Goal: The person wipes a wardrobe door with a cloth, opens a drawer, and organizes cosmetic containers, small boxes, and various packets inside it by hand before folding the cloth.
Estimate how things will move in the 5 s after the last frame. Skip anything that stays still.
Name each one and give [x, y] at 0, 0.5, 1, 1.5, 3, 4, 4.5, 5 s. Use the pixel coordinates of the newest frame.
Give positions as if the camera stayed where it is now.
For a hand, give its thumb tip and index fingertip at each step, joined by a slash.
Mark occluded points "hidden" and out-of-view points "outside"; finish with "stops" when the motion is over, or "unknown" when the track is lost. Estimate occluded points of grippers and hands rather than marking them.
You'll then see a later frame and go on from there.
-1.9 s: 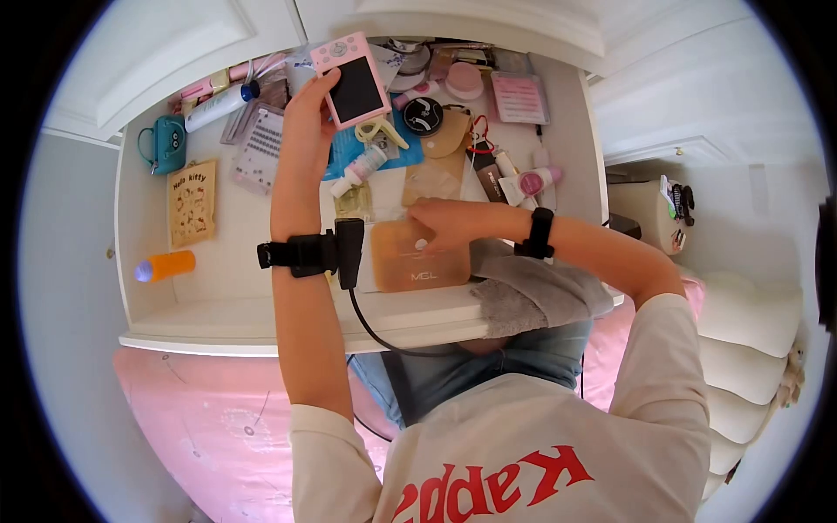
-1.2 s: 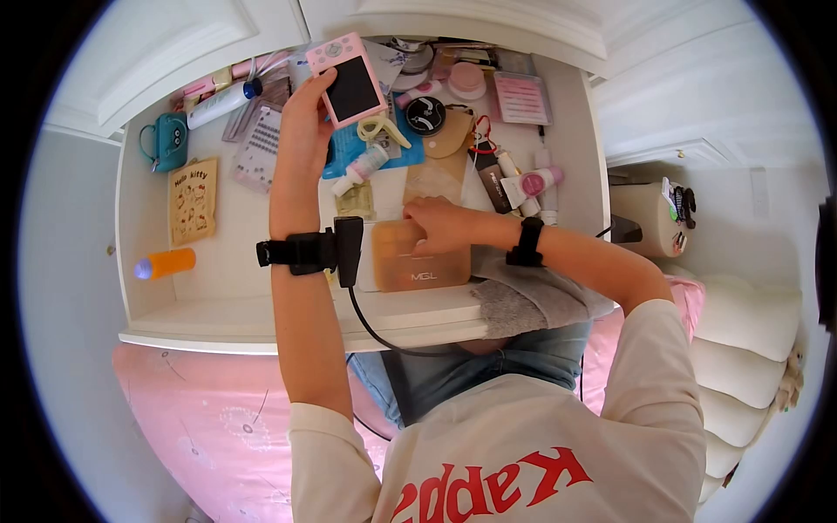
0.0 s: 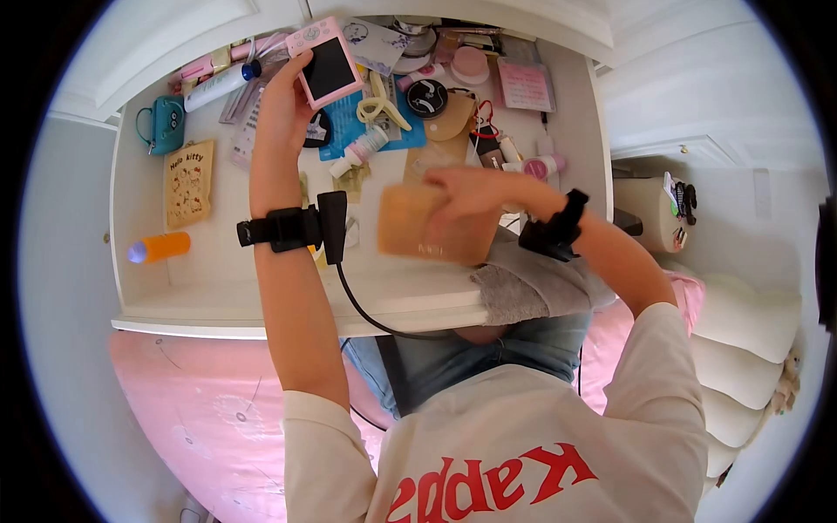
pink compact camera: [324, 63] [332, 72] [303, 73] [335, 77] [517, 46] hidden hidden hidden
orange translucent MGL box: [435, 224] [460, 187] [414, 215] stops
left hand: [303, 55]/[314, 52] [317, 58]/[327, 57] [285, 64]/[294, 64] [317, 71]/[325, 71] [440, 130]/[436, 119] [443, 138]/[430, 115] [428, 163]/[423, 139] [424, 163]/[421, 141]
right hand: [434, 230]/[428, 185] [469, 181]/[459, 174] [422, 221]/[421, 229] [452, 229]/[462, 236] [542, 55]/[539, 41] [506, 55]/[502, 51] [495, 55]/[495, 52] [484, 55]/[487, 47]

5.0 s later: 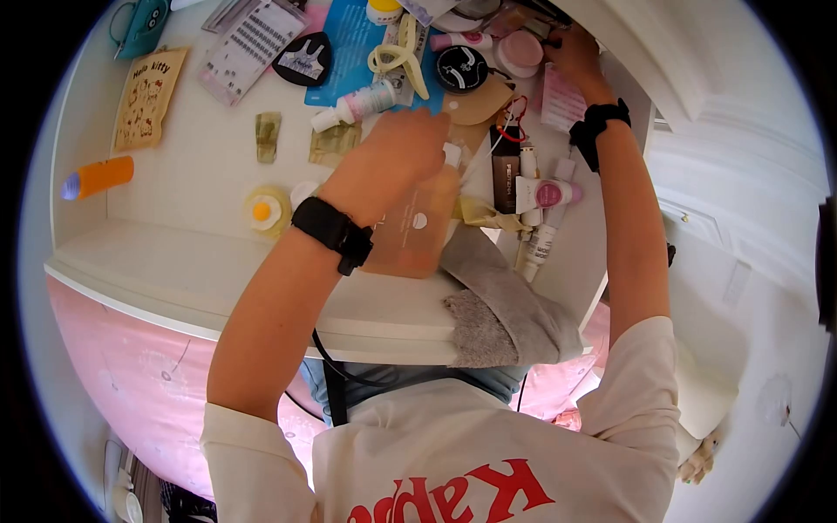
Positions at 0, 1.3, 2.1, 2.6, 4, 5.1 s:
small cosmetic tube with black cap: hidden [552, 20] [535, 101] [516, 109] [569, 52] hidden
left hand: [434, 151]/[439, 121] [432, 153]/[438, 136] [543, 104]/[551, 96] [517, 81]/[510, 82] [443, 175]/[448, 158] [443, 171]/[458, 150]
right hand: [543, 48]/[550, 41] [554, 30]/[563, 32] [533, 135]/[539, 112] [525, 158]/[507, 166] [586, 75]/[590, 70] [559, 30]/[559, 22]

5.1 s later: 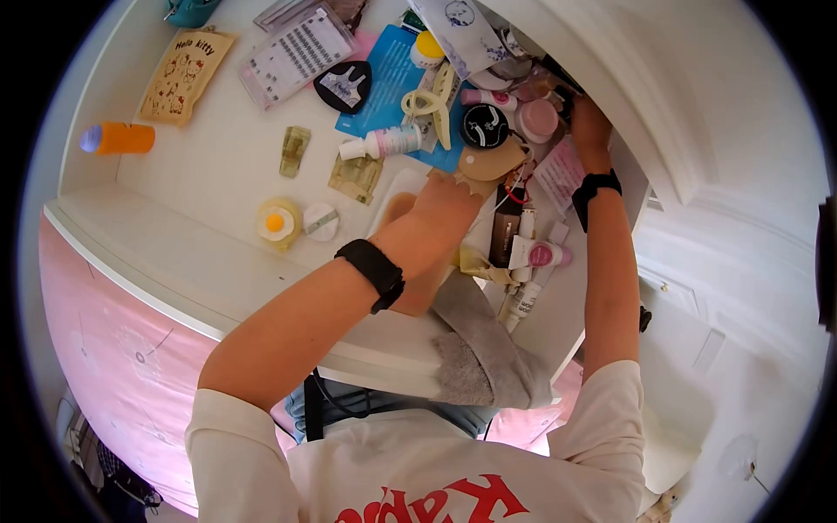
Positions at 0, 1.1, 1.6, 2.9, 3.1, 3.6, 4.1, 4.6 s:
pink compact camera: [615, 147] [615, 147] [615, 147] [591, 127] [588, 125] [582, 116] [583, 118] [591, 126]
instant photo of flowers: hidden [587, 143] [582, 145] [585, 111] hidden hidden hidden hidden
left hand: [451, 220]/[468, 203] [450, 217]/[464, 199] [450, 217]/[463, 200] [450, 217]/[463, 205] [448, 218]/[462, 204] [446, 219]/[461, 202] [438, 229]/[462, 197] [443, 207]/[460, 186]
right hand: [578, 101]/[579, 93] [596, 173]/[592, 169] [587, 175]/[585, 169] [592, 123]/[598, 121] [604, 112]/[612, 108] [594, 87]/[594, 84] [592, 81]/[600, 79] [579, 93]/[583, 88]

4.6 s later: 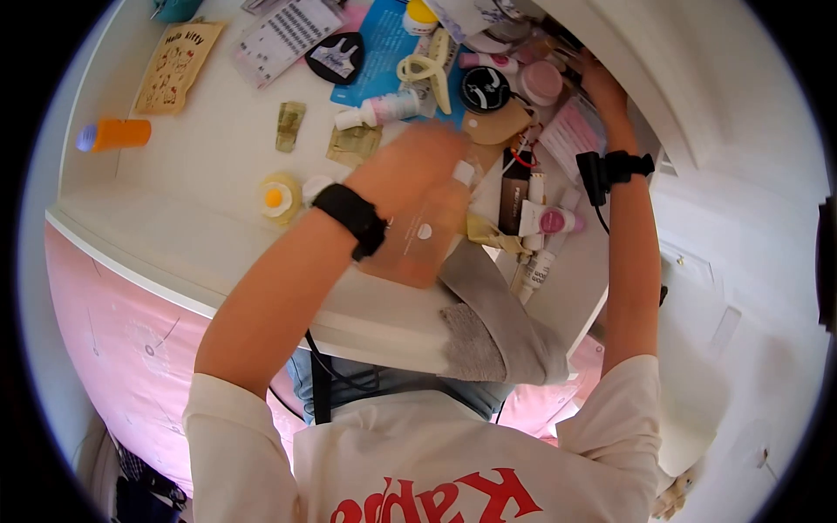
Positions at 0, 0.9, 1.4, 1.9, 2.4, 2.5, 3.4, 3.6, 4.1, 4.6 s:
orange translucent MGL box: [416, 233] [416, 233] [416, 233] [416, 233] [416, 233] [416, 233] [416, 233] [416, 233] [416, 233] [440, 236]
grey cleaning cloth: [497, 327] [482, 322] [451, 317] [522, 348] [405, 328] [319, 322] [408, 326] [425, 332] [480, 330] [488, 332]
left hand: [445, 171]/[462, 149] [467, 185]/[480, 143] [424, 376]/[426, 344] [536, 410]/[559, 390] [408, 412]/[436, 399] [369, 420]/[365, 401] [446, 362]/[437, 345] [500, 360]/[490, 349] [547, 367]/[536, 354] [479, 290]/[454, 244]
right hand: [582, 53]/[586, 49] [471, 376]/[486, 343] [392, 351]/[399, 332] [537, 410]/[547, 395] [444, 383]/[442, 373] [371, 373]/[353, 355] [436, 369]/[441, 348] [478, 371]/[488, 348] [517, 374]/[538, 359] [525, 374]/[550, 361]

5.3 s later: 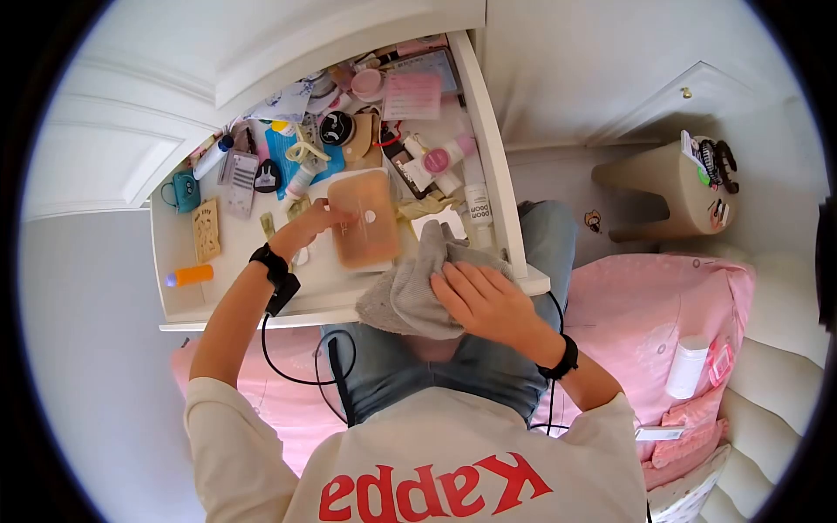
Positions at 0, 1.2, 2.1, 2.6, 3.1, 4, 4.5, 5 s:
orange translucent MGL box: [364, 218] [342, 224] [340, 180] [415, 79] [423, 71] [426, 61] stops
grey cleaning cloth: [421, 288] [426, 283] [426, 284] [436, 269] [436, 267] [281, 301] [315, 311] [380, 300]
left hand: [354, 214]/[339, 202] [329, 219]/[333, 211] [322, 182]/[332, 167] [390, 59]/[391, 57] [409, 41]/[393, 34] [300, 333]/[282, 296] [354, 302]/[348, 284] [427, 281]/[420, 265]
right hand: [455, 293]/[446, 276] [453, 293]/[446, 277] [455, 294]/[448, 278] [457, 295]/[450, 272] [454, 293]/[446, 273] [307, 320]/[296, 303] [370, 321]/[361, 301] [430, 310]/[429, 291]

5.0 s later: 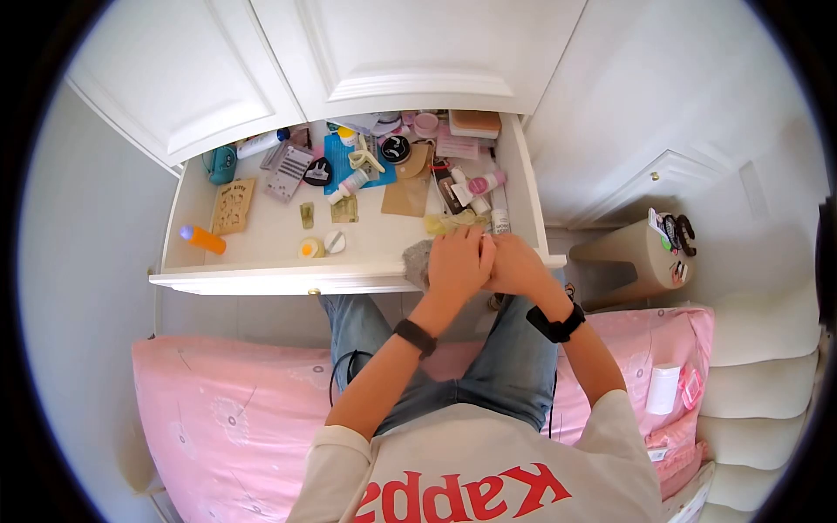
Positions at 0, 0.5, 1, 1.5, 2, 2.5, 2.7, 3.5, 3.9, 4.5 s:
grey cleaning cloth: [438, 260] [438, 265] [430, 265] [410, 255] [342, 248] [412, 261] [404, 253] [442, 263] [454, 259] [484, 286]
left hand: [487, 240]/[479, 233] [481, 236]/[466, 249] [483, 245]/[464, 253] [440, 253]/[430, 244] [351, 241]/[351, 240] [446, 238]/[438, 246] [425, 241]/[415, 248] [457, 243]/[441, 248] [456, 245]/[449, 243] [456, 248]/[451, 247]
right hand: [477, 276]/[479, 258] [473, 275]/[472, 244] [475, 272]/[469, 244] [448, 279]/[436, 246] [370, 283]/[359, 248] [450, 282]/[455, 256] [431, 281]/[431, 255] [470, 275]/[454, 240] [570, 194]/[569, 185] [522, 278]/[524, 278]

